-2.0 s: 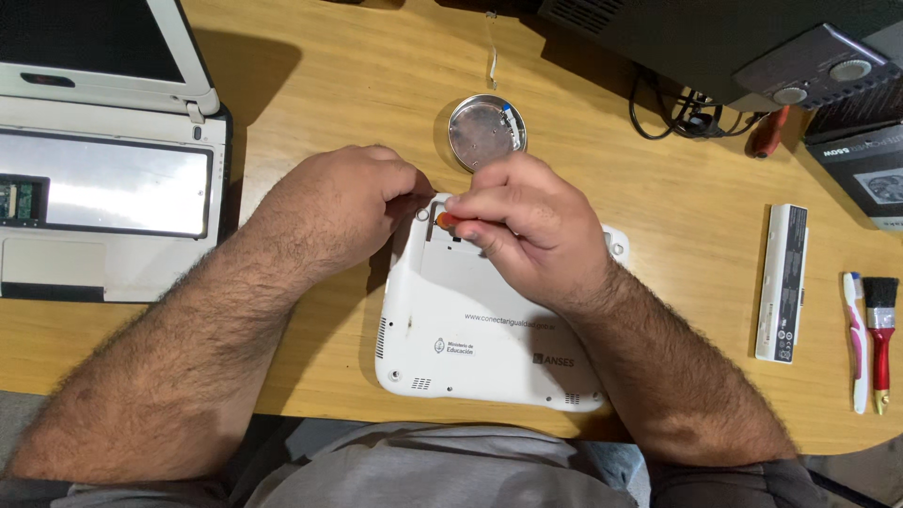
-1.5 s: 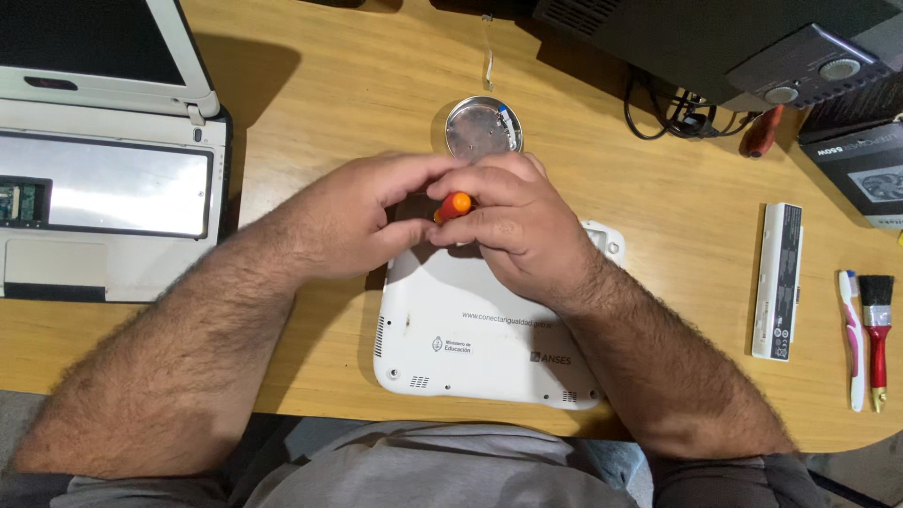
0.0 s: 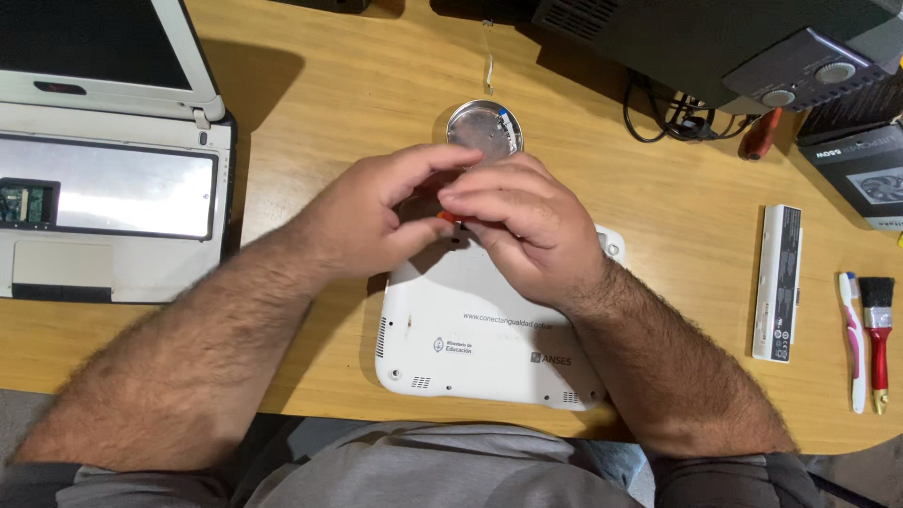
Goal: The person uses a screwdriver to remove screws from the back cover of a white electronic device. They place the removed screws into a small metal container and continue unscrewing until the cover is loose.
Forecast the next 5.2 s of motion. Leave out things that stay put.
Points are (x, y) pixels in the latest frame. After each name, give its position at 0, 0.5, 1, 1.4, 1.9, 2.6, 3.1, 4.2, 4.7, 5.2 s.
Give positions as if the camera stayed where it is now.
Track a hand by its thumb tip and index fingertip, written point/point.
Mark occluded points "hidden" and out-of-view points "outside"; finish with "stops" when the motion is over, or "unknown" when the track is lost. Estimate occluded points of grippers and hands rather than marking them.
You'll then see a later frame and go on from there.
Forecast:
red and orange screwdriver: (450, 216) (444, 222) (443, 222) (455, 223) (454, 222) (456, 219) (462, 208) (467, 203) (463, 208) (477, 196)
left hand: (455, 229)/(480, 156) (465, 247)/(468, 182) (461, 246)/(463, 187) (454, 236)/(461, 175) (447, 226)/(472, 174) (458, 236)/(475, 175) (429, 204)/(449, 153) (409, 208)/(428, 202) (410, 210)/(427, 204) (430, 226)/(431, 206)
right hand: (464, 213)/(442, 201) (453, 234)/(444, 222) (455, 233)/(446, 221) (458, 232)/(435, 206) (467, 222)/(437, 209) (466, 217)/(440, 196) (470, 214)/(452, 181) (480, 206)/(462, 178) (475, 209)/(455, 184) (495, 199)/(483, 170)

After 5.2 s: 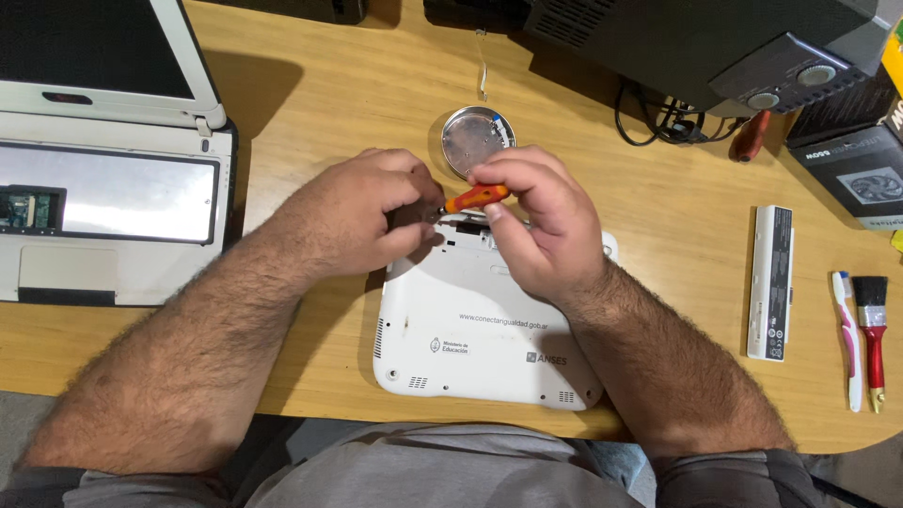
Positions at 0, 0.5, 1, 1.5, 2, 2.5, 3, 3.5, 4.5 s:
red and orange screwdriver: (474, 198) (533, 188) (643, 200) (607, 238) (600, 232) (595, 237) (600, 225) (590, 230) (600, 248)
left hand: (429, 228)/(430, 209) (431, 192)/(439, 183) (471, 148)/(473, 141) (465, 209)/(470, 203) (461, 210)/(464, 204) (461, 210)/(464, 204) (462, 212)/(466, 204) (464, 215)/(468, 205) (598, 255)/(586, 226)
right hand: (491, 200)/(479, 172) (554, 191)/(549, 156) (657, 202)/(672, 171) (600, 240)/(610, 221) (599, 234)/(611, 215) (590, 238)/(596, 217) (612, 226)/(611, 206) (588, 234)/(598, 225) (591, 259)/(592, 221)

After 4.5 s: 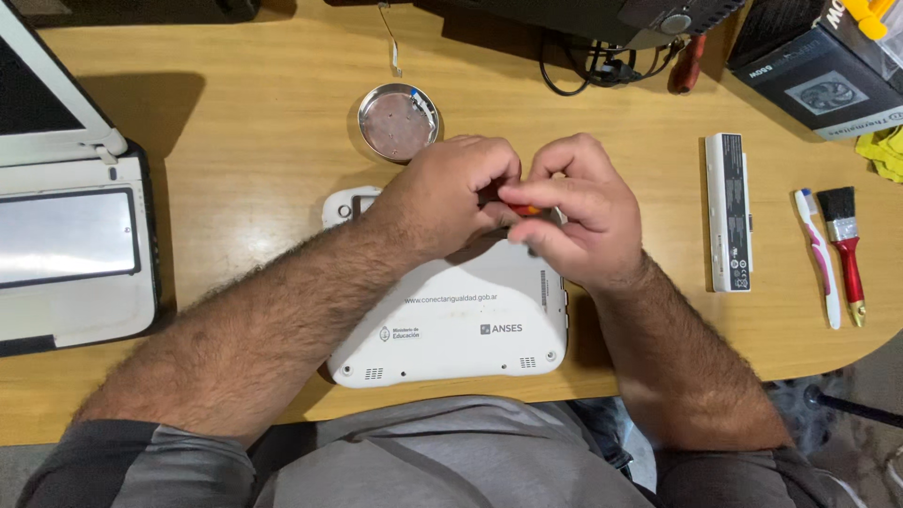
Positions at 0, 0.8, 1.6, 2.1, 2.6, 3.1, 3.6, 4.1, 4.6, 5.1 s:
red and orange screwdriver: (523, 210) (515, 194) (511, 193) (515, 187) (508, 189) (515, 187) (511, 190) (508, 191) (517, 189) (515, 188)
left hand: (528, 218)/(510, 191) (423, 196)/(430, 191) (426, 197)/(435, 194) (428, 198)/(432, 194) (427, 202)/(428, 194) (426, 199)/(427, 194) (427, 202)/(430, 197) (425, 205)/(428, 199) (509, 198)/(529, 168) (505, 203)/(525, 165)
right hand: (511, 223)/(504, 184) (505, 198)/(524, 182) (504, 198)/(528, 183) (523, 188)/(532, 169) (525, 181)/(513, 173) (528, 184)/(527, 162) (546, 176)/(515, 176) (540, 196)/(515, 180) (537, 179)/(515, 173) (512, 191)/(508, 191)

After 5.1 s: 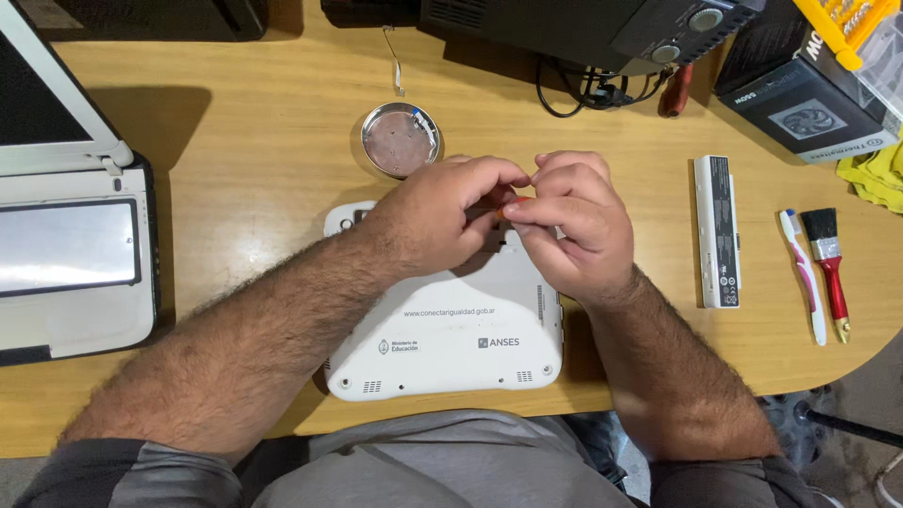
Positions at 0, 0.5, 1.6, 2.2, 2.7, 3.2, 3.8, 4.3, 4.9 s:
red and orange screwdriver: (514, 206) hidden (506, 209) (501, 214) (500, 214) (521, 220) (515, 222) (535, 202) (476, 216)
left hand: (503, 220)/(523, 184) (504, 225)/(514, 199) (419, 220)/(418, 204) (418, 225)/(421, 207) (419, 225)/(420, 209) (450, 246)/(453, 215) (377, 156)/(373, 155) (373, 160)/(373, 156) (393, 218)/(410, 209)
right hand: (511, 209)/(507, 209) (531, 228)/(500, 210) (513, 214)/(515, 195) (507, 220)/(510, 202) (502, 216)/(501, 202) (538, 221)/(559, 205) (533, 226)/(554, 212) (539, 209)/(568, 180) (477, 221)/(487, 207)

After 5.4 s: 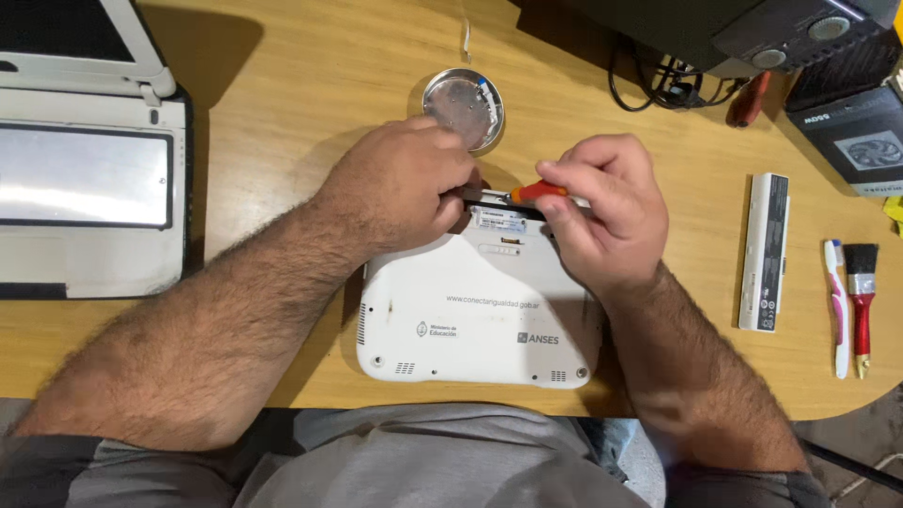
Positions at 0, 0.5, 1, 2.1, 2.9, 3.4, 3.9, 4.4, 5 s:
left hand: (453, 202)/(462, 190) (463, 193)/(456, 189) (513, 201)/(547, 102) (524, 209)/(550, 139) (530, 212)/(563, 147) (512, 210)/(537, 135) (462, 185)/(475, 165) (469, 191)/(467, 180) (469, 195)/(469, 184)
right hand: (544, 193)/(544, 166) (550, 194)/(536, 167) (566, 185)/(530, 167) (545, 205)/(531, 183) (557, 196)/(532, 187) (555, 191)/(538, 187) (556, 200)/(540, 187) (537, 209)/(532, 204) (546, 200)/(545, 188)

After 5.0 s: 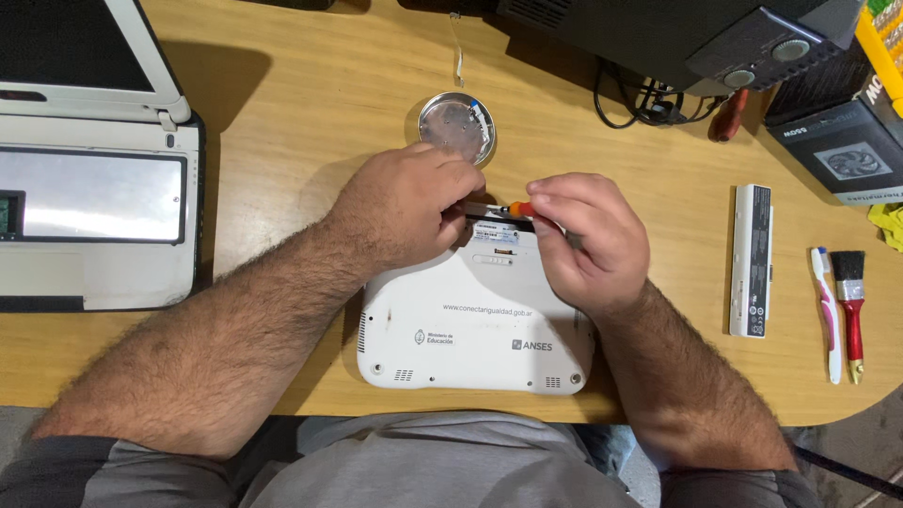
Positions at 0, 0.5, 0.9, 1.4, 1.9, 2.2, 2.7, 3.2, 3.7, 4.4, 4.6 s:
red and orange screwdriver: (523, 209) (535, 218) (540, 215) (515, 221) (472, 200) (469, 202) (455, 202) (459, 202) (463, 199) (469, 195) (471, 194)
left hand: (463, 209)/(463, 198) (495, 230)/(479, 211) (458, 154)/(458, 153) (424, 172)/(430, 159) (417, 199)/(423, 194) (415, 199)/(423, 194) (424, 202)/(430, 198) (434, 205)/(442, 198) (456, 216)/(475, 141) (464, 210)/(471, 182) (464, 207)/(469, 185)
right hand: (535, 211)/(532, 200) (554, 229)/(558, 217) (561, 227)/(568, 220) (513, 224)/(522, 204) (471, 205)/(477, 189) (470, 210)/(475, 195) (467, 212)/(453, 202) (472, 209)/(461, 197) (477, 210)/(441, 202) (490, 195)/(458, 195) (470, 220)/(464, 182)

